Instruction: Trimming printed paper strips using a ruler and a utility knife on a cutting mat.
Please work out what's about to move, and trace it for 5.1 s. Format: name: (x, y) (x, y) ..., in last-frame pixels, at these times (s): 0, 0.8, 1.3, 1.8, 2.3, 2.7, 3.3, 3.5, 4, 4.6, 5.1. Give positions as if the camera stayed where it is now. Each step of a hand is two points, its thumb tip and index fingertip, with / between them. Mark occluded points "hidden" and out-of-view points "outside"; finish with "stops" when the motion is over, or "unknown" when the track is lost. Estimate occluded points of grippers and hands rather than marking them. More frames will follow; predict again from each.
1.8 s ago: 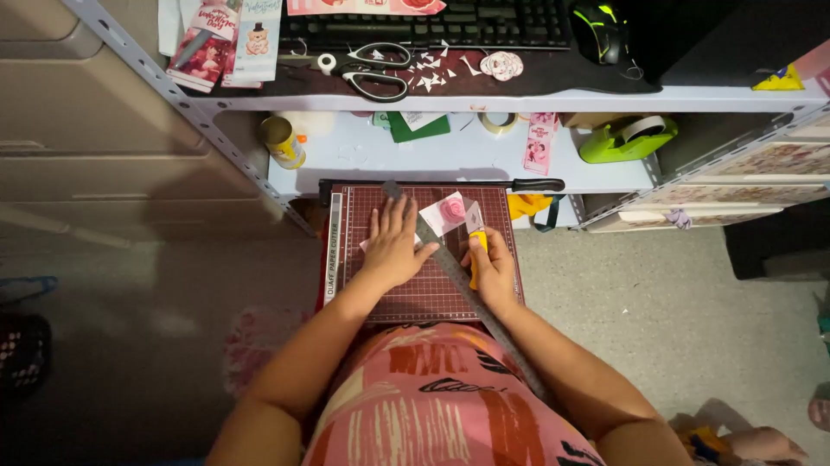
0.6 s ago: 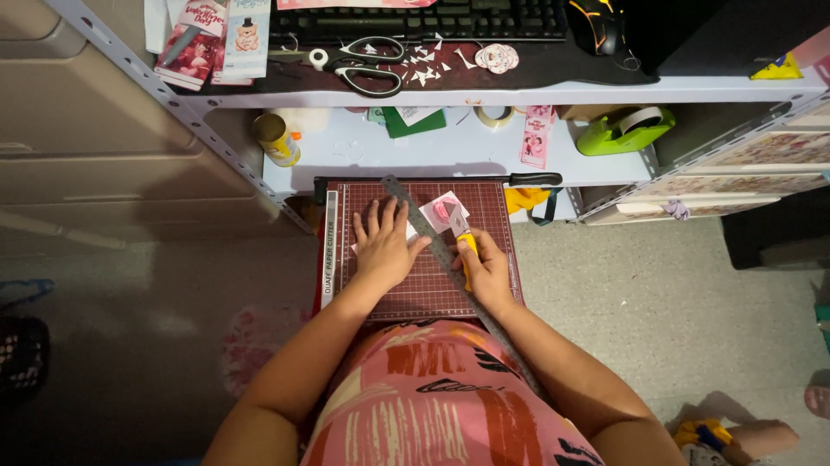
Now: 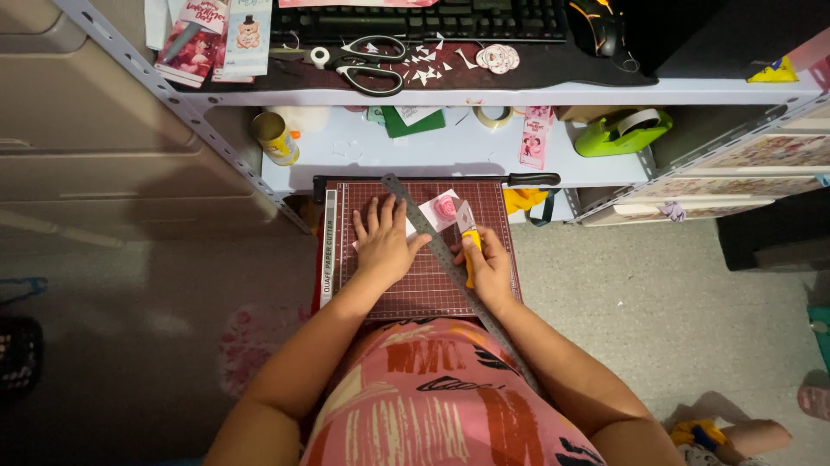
yellow utility knife: (471, 238) (469, 213) (466, 216) (460, 221) (454, 222) stops
right hand: (469, 239)/(465, 226) (465, 209)/(461, 206) (460, 218)/(457, 212) (453, 226)/(444, 204) (446, 227)/(440, 206) stops

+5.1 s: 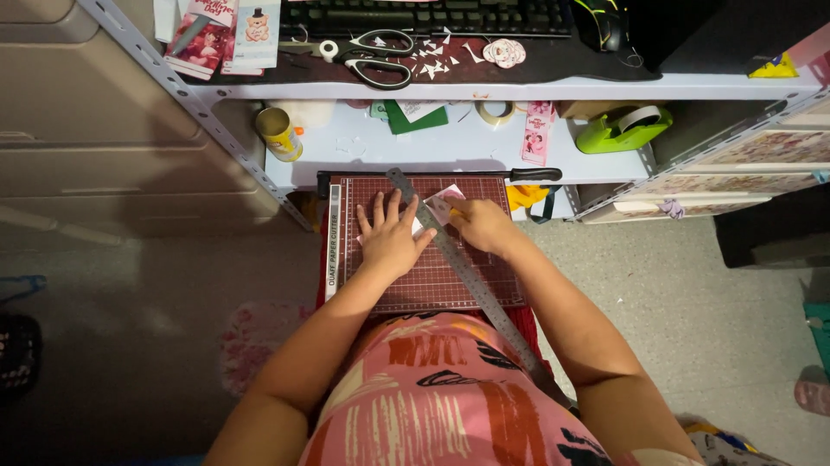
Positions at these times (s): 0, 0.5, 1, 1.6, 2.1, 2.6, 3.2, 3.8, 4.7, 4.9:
yellow utility knife: (454, 214) (452, 220) (462, 237) (464, 240) (479, 224) (470, 230) stops
paper strip with pink rose: (412, 220) (415, 221) (415, 221) (415, 221) (416, 218) (409, 216) (402, 269) (371, 210) outside outside
left hand: (432, 232)/(414, 201) (433, 233)/(414, 201) (434, 232)/(414, 201) (432, 233)/(413, 201) (425, 233)/(406, 195) (405, 243)/(393, 197) (374, 316)/(388, 289) (285, 212)/(306, 187) outside outside
right hand: (448, 220)/(442, 205) (447, 225)/(445, 214) (460, 242)/(453, 226) (462, 248)/(455, 227) (476, 223)/(471, 209) (468, 226)/(463, 218) (462, 230)/(462, 228) stops

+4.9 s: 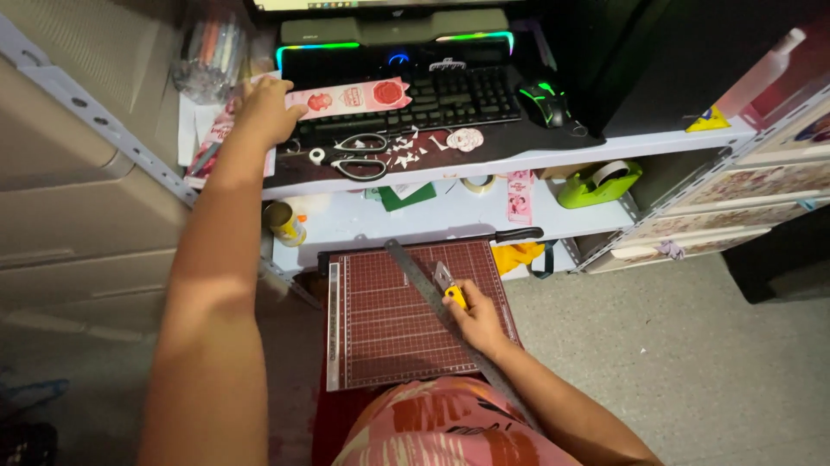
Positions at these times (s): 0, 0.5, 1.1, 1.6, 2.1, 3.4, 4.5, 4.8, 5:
paper strip with red rose: (345, 98) (343, 99) (343, 100) (344, 95) (351, 99) (349, 91) (355, 85) stops
left hand: (303, 108)/(291, 84) (308, 114)/(295, 86) (290, 93)/(279, 74) (290, 90)/(281, 79) (296, 92)/(290, 95) (279, 94)/(301, 92) (303, 93)/(299, 95) (302, 88)/(303, 85) (303, 85)/(304, 79)

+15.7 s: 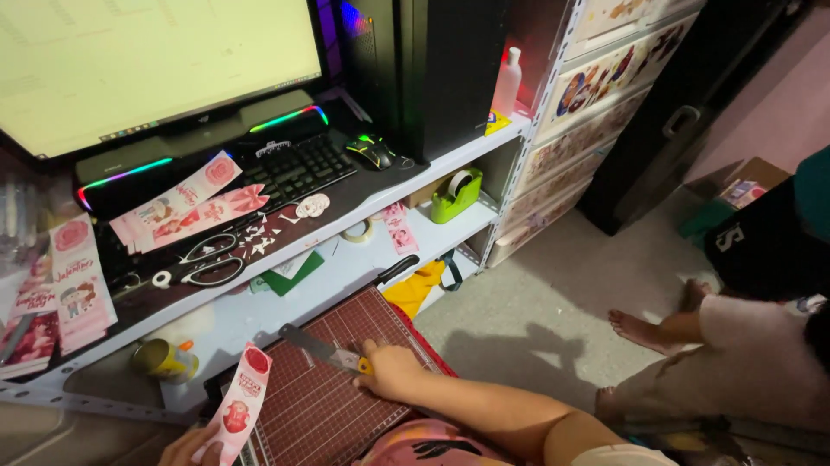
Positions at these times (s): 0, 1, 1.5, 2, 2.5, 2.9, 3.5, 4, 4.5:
yellow utility knife: (363, 366) (399, 358) (416, 366) (447, 336) (428, 366) (414, 352) (359, 319) stops
long steel ruler: (389, 384) (385, 364) (387, 360) (410, 333) (394, 369) (401, 376) (396, 373) stops
paper strip with red rose: (243, 403) (264, 379) (305, 381) (322, 363) (318, 360) (318, 358) (320, 356) stops
left hand: (215, 437)/(214, 426) (242, 413)/(238, 393) (280, 423)/(269, 401) (303, 412)/(300, 396) (310, 392)/(302, 381) (341, 370)/(317, 350) (334, 365)/(315, 345) (340, 360)/(318, 341) (340, 360)/(328, 341)
right hand: (354, 384)/(366, 355) (384, 375)/(401, 352) (404, 385)/(421, 362) (425, 348)/(450, 341) (411, 386)/(426, 366) (402, 375)/(416, 359) (346, 338)/(367, 320) stops

